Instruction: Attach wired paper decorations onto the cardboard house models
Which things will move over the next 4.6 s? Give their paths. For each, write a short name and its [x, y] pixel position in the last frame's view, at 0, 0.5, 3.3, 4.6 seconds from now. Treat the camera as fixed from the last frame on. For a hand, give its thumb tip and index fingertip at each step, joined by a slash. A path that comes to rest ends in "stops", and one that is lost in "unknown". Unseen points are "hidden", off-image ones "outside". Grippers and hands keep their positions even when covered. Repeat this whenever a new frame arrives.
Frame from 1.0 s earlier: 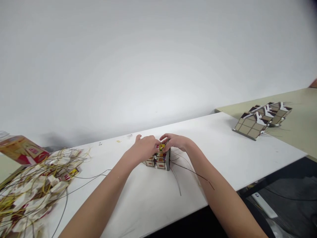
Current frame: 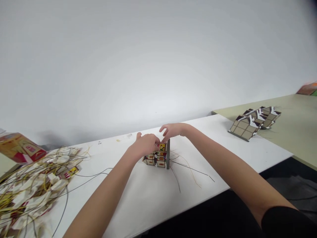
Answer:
cardboard house model: [270, 117] [270, 117] [275, 114] [249, 115]
left hand: [159, 147]/[159, 151] [152, 167]/[159, 143] unknown
right hand: [163, 146]/[159, 133] [172, 155]/[169, 137] [270, 117]/[280, 120] [242, 117]/[250, 113]

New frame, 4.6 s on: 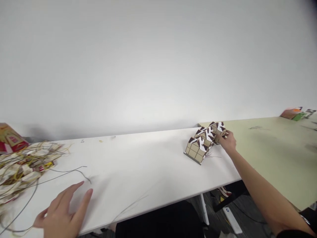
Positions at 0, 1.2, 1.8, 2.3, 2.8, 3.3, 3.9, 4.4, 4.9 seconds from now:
cardboard house model: [220, 133] [126, 160] [126, 167] [125, 169] [123, 170] [122, 171] [125, 168] [127, 167] [129, 163]
wired paper awning decoration: hidden hidden hidden hidden hidden outside outside [117, 138] [128, 152]
right hand: [218, 133]/[226, 131] [127, 168]/[116, 160] [124, 178]/[124, 168] [131, 174]/[133, 169] [125, 175]/[127, 171] [123, 175]/[124, 172] [125, 173]/[125, 170] [126, 144]/[125, 141] [131, 146]/[128, 150]

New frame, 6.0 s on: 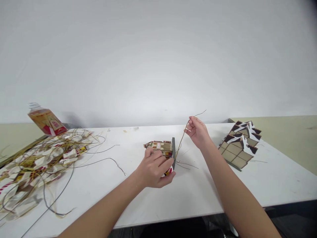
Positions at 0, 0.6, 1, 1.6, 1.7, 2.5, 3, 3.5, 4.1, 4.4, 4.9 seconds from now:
wired paper awning decoration: [169, 171] [159, 166] [156, 178] [146, 183] [146, 183] [145, 188] stops
left hand: [173, 169]/[174, 162] [162, 164]/[162, 161] [163, 180]/[155, 175] [154, 146]/[155, 139] [155, 147]/[158, 142] [148, 146]/[153, 145] [154, 146]/[157, 147] [153, 145]/[155, 147] [154, 145]/[156, 147] [153, 146]/[158, 147] [150, 148]/[159, 147]
right hand: [191, 116]/[191, 119] [191, 118]/[193, 120] [185, 120]/[186, 123] [163, 142]/[162, 145] [162, 144]/[160, 146] [166, 139]/[167, 139] [163, 143]/[162, 145] [164, 142]/[165, 146] [163, 144]/[164, 148] [173, 136]/[175, 140] [178, 144]/[176, 150]

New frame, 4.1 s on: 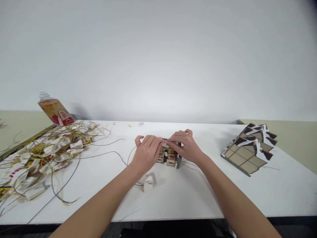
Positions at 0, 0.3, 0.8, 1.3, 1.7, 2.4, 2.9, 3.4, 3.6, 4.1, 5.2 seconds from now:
cardboard house model: [167, 153] [168, 152] [169, 152] [163, 152] [163, 153] [161, 152] [162, 151] [163, 150] [163, 150] [162, 151] [163, 154]
wired paper awning decoration: [147, 183] [148, 183] [148, 184] [149, 185] [149, 185] [152, 178] [155, 167] [165, 167] [169, 162] [162, 140] [164, 142]
left hand: [159, 142]/[161, 144] [158, 143]/[163, 144] [155, 144]/[164, 144] [149, 147]/[161, 147] [156, 144]/[161, 147] [165, 157]/[165, 152] [158, 181]/[165, 157] [164, 163]/[169, 162] [167, 160]/[168, 158] [162, 143]/[163, 136] [164, 144]/[164, 139]
right hand: [169, 141]/[169, 146] [179, 134]/[181, 138] [184, 143]/[181, 148] [175, 150]/[168, 149] [174, 150]/[168, 153] [196, 143]/[195, 145] [201, 142]/[201, 141] [200, 139]/[199, 138] [200, 139]/[198, 138] [198, 137]/[197, 136] [170, 142]/[166, 140]

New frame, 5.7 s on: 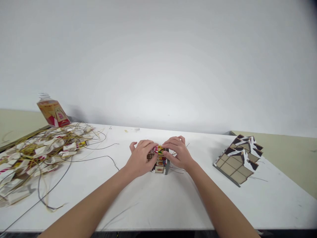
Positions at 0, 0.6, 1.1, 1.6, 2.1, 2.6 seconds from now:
left hand: [155, 153]/[159, 148] [156, 151]/[159, 149] [157, 150]/[160, 150] [158, 150]/[160, 150] [157, 147]/[157, 148] [158, 147]/[156, 150]
right hand: [163, 150]/[162, 150] [165, 151]/[162, 151] [163, 157]/[162, 153] [162, 164]/[163, 154] [160, 167]/[161, 153] [157, 168]/[161, 155]

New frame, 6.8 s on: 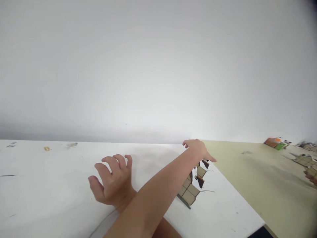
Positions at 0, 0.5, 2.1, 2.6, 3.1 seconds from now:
cardboard house model: [203, 161] [202, 158] [169, 116] [102, 156] [109, 167]
left hand: [153, 176]/[153, 160] [125, 173]/[142, 166] [155, 108]/[155, 118] [73, 155]/[83, 155] [74, 163]/[89, 167]
right hand: [91, 180]/[95, 165] [88, 186]/[91, 171] [102, 177]/[101, 166] [129, 160]/[127, 162] [122, 163]/[125, 172]

